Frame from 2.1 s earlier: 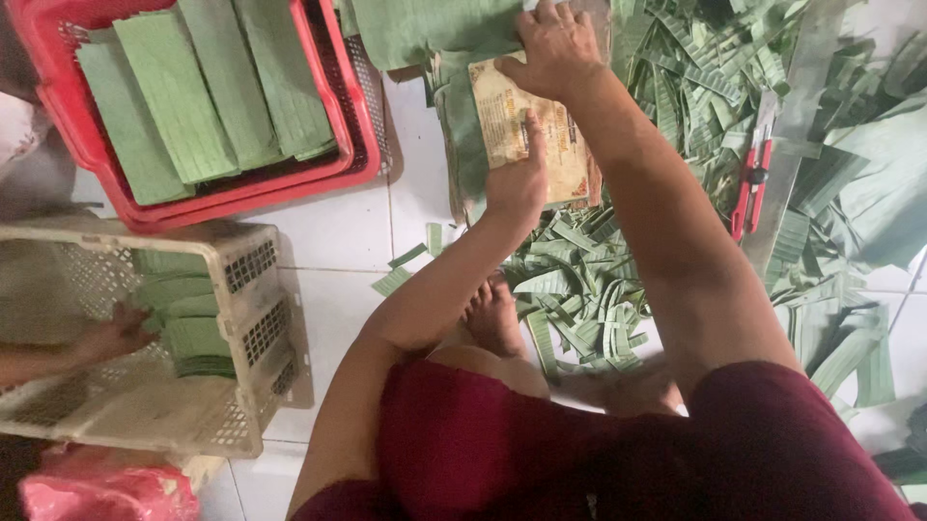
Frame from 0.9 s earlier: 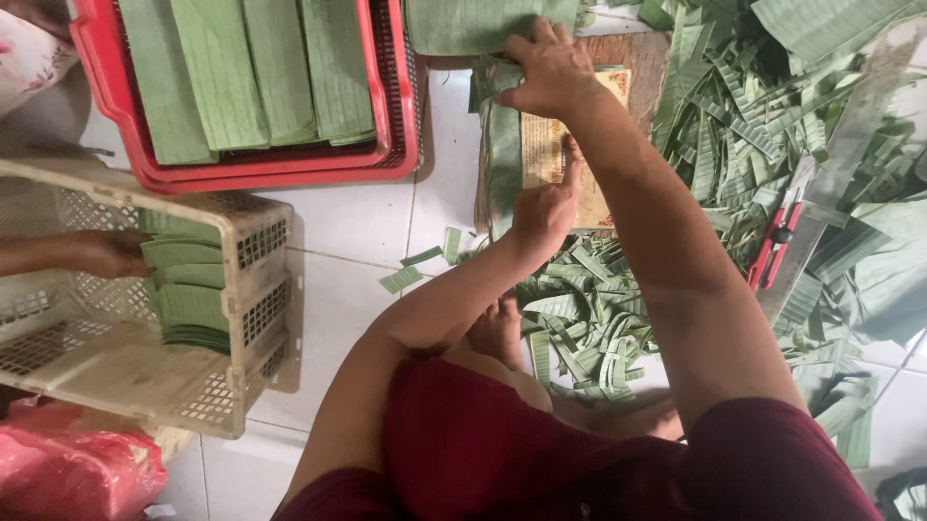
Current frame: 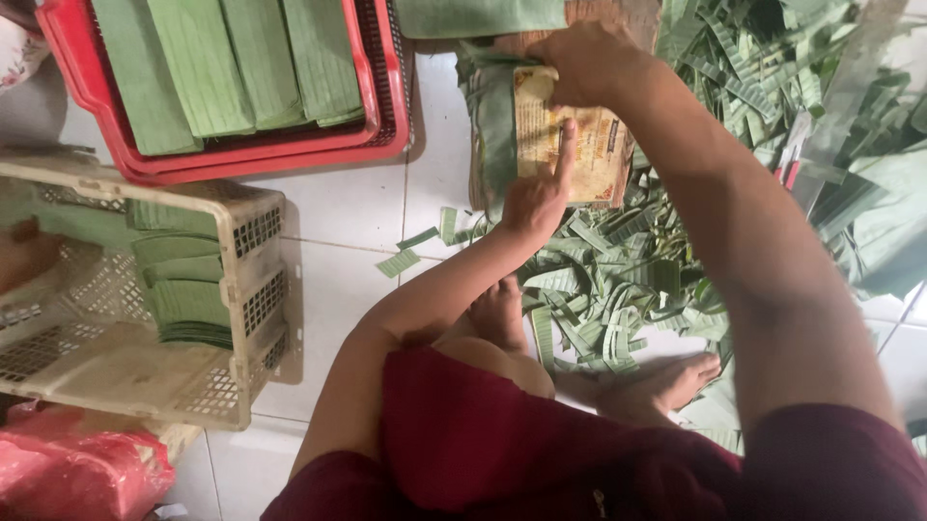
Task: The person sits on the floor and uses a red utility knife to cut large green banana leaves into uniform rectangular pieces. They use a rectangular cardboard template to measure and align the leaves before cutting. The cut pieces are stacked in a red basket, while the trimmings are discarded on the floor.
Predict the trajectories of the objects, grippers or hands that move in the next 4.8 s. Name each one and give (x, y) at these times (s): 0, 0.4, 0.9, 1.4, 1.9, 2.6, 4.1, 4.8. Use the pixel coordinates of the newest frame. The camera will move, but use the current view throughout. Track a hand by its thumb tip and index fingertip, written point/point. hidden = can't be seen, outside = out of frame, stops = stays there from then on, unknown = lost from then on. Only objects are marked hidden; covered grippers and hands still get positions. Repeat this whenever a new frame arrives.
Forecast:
yellow cardboard template: (569, 133) (632, 117) (562, 132) (532, 137) (559, 135) (559, 134) (565, 135) (568, 132)
stack of wide banana leaves: (532, 130) (647, 115) (592, 134) (557, 130) (550, 136) (550, 137) (554, 137) (559, 136)
red utility knife: (791, 162) (791, 162) (791, 162) (791, 162) (791, 162) (791, 162) (781, 193) (634, 102)
left hand: (557, 178)/(565, 125) (586, 221)/(593, 206) (535, 162)/(524, 158) (503, 156)/(496, 150) (503, 154)/(497, 144) (495, 148)/(497, 143) (545, 175)/(578, 105) (565, 199)/(604, 105)
right hand: (553, 110)/(528, 61) (715, 131)/(780, 74) (587, 175)/(608, 165) (562, 144)/(597, 128) (572, 128)/(621, 102) (574, 128)/(624, 106) (775, 188)/(808, 185) (617, 127)/(641, 116)

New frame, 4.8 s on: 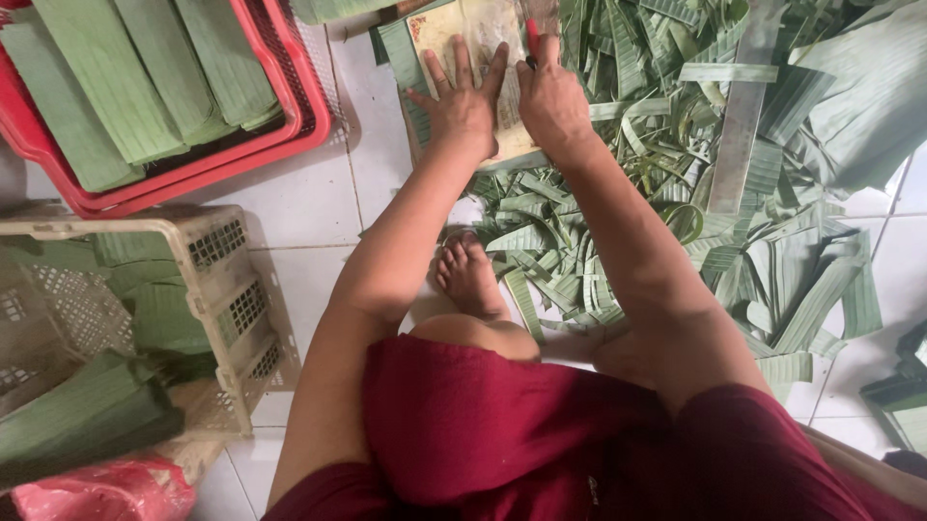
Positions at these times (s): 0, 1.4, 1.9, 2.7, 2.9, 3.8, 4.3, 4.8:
red utility knife: (533, 35) (570, 207) (533, 23) (566, 184) (583, 204) (570, 193) (572, 121) (637, 71)
left hand: (491, 151)/(502, 44) (489, 156)/(500, 45) (486, 143)/(501, 42) (489, 154)/(501, 44) (491, 154)/(501, 46) (488, 149)/(498, 40) (499, 154)/(490, 42) (501, 155)/(484, 57)
right hand: (519, 64)/(542, 48) (569, 239)/(583, 225) (520, 35)/(533, 30) (563, 206)/(581, 194) (579, 230)/(583, 211) (570, 212)/(583, 204) (570, 148)/(574, 132) (627, 93)/(645, 92)

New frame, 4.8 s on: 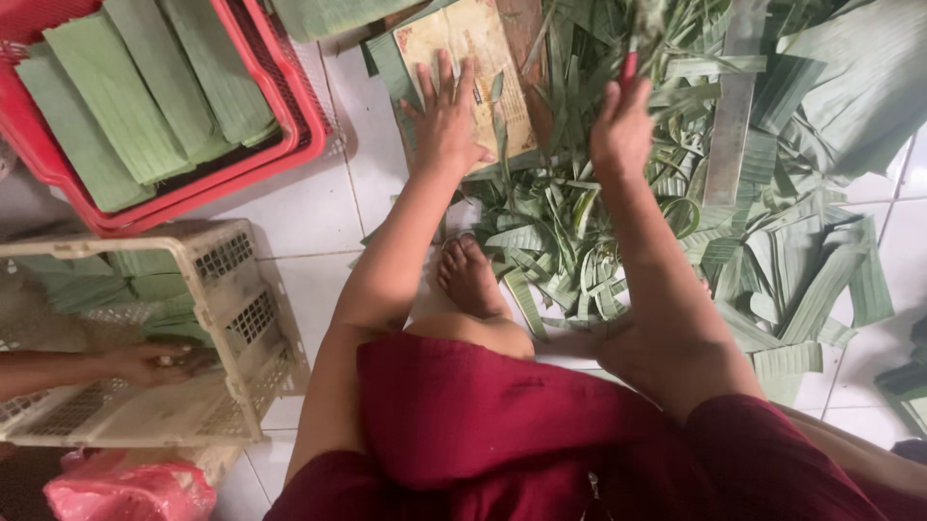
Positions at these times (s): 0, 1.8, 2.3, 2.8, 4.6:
yellow cardboard template: (465, 85) (508, 54) (484, 79) (480, 84) (381, 237)
stack of wide banana leaves: (450, 91) outside outside outside hidden
red utility knife: (629, 67) (621, 109) stops
left hand: (490, 159)/(468, 65) (520, 72)/(528, 71) (525, 88)/(461, 19) (512, 89)/(460, 25) (402, 198)/(368, 163)
right hand: (611, 92)/(630, 90) (786, 41)/(784, 8) outside outside outside

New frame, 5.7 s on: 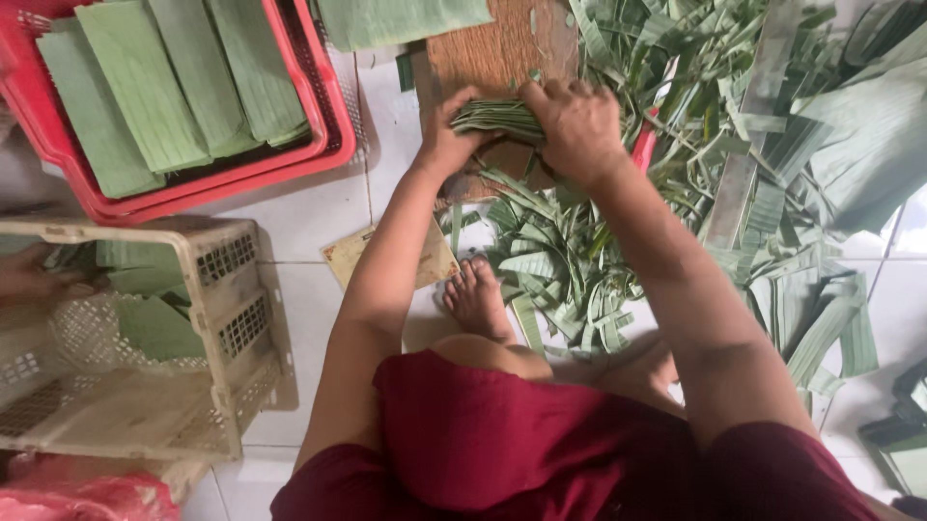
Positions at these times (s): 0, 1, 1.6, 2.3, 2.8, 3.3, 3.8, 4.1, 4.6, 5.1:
stack of narrow banana leaves: (500, 119) (530, 109) (522, 112) (521, 119) (586, 145) (521, 105) (517, 101) (514, 93) (523, 102) (526, 110)
left hand: (503, 130)/(490, 108) (486, 108)/(461, 90) (483, 122)/(480, 91) (469, 119)/(466, 102) (516, 130)/(514, 102) (479, 120)/(478, 66) (477, 109)/(469, 79) (473, 100)/(469, 72) (492, 71)/(463, 20) (500, 86)/(507, 75)
right hand: (547, 137)/(540, 94) (579, 131)/(620, 48) (553, 141)/(579, 93) (813, 69)/(796, 75) (731, 70)/(615, 67) (554, 140)/(606, 69) (552, 131)/(582, 83) (566, 124)/(579, 91) (541, 154)/(549, 151) (531, 156)/(552, 143)

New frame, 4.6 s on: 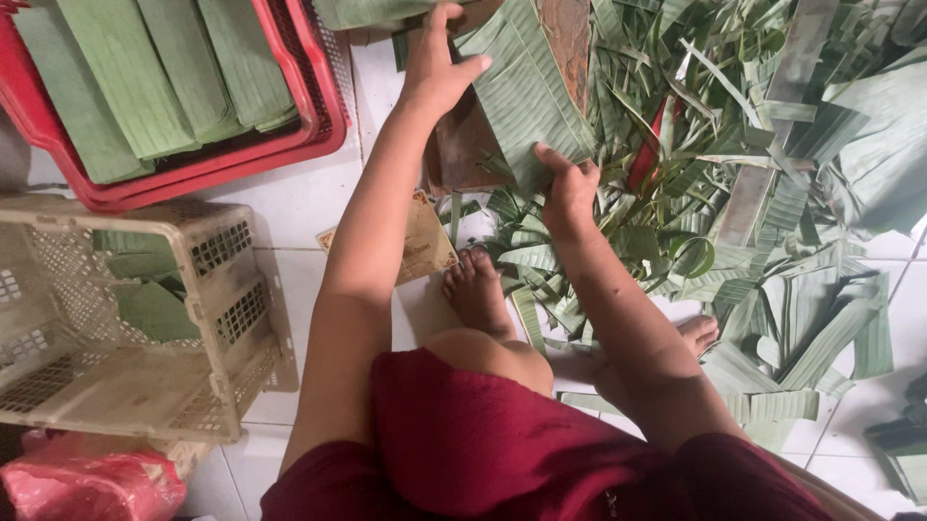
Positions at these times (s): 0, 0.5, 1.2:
left hand: (490, 55)/outside (498, 72)/(506, 61) (528, 144)/(506, 73)
right hand: (542, 146)/(551, 142) (530, 150)/(555, 134) (756, 179)/(784, 171)

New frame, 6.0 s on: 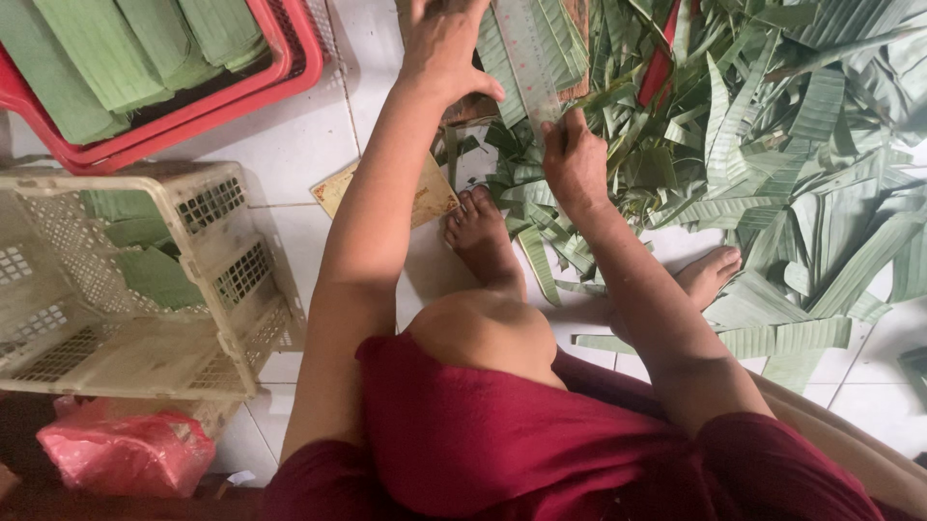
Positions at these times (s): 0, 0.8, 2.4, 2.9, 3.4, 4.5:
red utility knife: (660, 55) outside outside outside hidden (585, 108)
stack of narrow banana leaves: (529, 51) (527, 37) (505, 6) (500, 8) (507, 14) (527, 21)
long metal ruler: (527, 51) (541, 90) (535, 82) (534, 84) (542, 94) (538, 78)
left hand: (502, 96)/outside (522, 87)/outside stops
right hand: (547, 125)/(561, 133) (734, 31)/outside (532, 5)/outside outside outside (576, 133)/(597, 112)

